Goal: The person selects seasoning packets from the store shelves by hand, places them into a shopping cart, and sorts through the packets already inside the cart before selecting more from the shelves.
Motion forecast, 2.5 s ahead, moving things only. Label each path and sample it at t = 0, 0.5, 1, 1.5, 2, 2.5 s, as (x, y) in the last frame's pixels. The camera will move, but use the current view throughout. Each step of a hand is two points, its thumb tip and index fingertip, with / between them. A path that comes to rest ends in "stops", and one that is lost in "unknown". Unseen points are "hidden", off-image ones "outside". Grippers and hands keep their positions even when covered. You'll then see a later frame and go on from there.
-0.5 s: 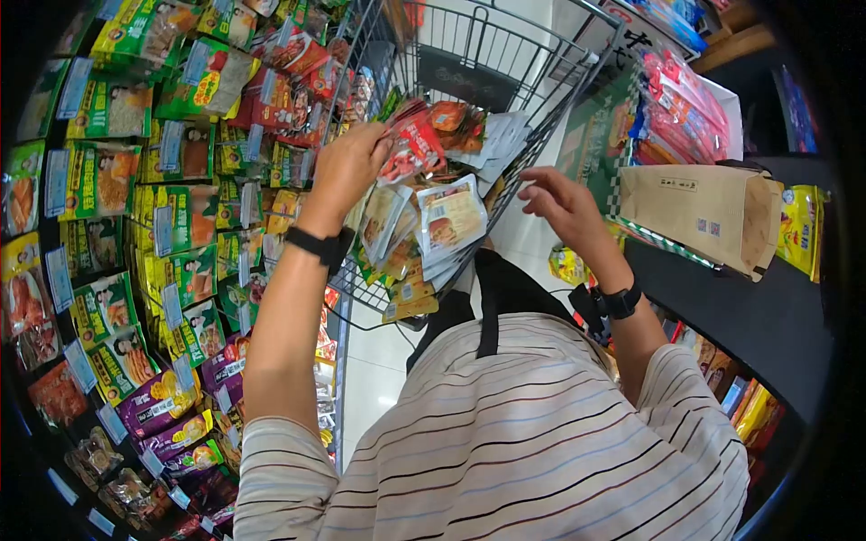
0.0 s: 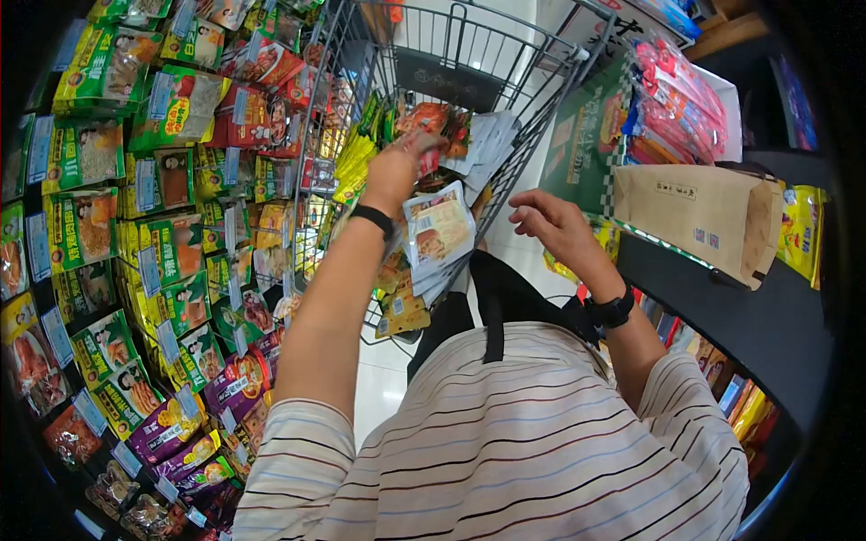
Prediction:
red seasoning packet: (428, 151) (424, 163) (419, 169) hidden hidden hidden
left hand: (413, 163)/(413, 157) (421, 176)/(419, 176) (449, 207)/(432, 179) (361, 299)/(352, 275) (261, 425)/(261, 399) unknown
right hand: (525, 211)/(514, 203) (523, 218)/(513, 216) (503, 228)/(496, 227) (395, 277)/(389, 271) (326, 357)/(323, 348) (308, 380)/(308, 368)

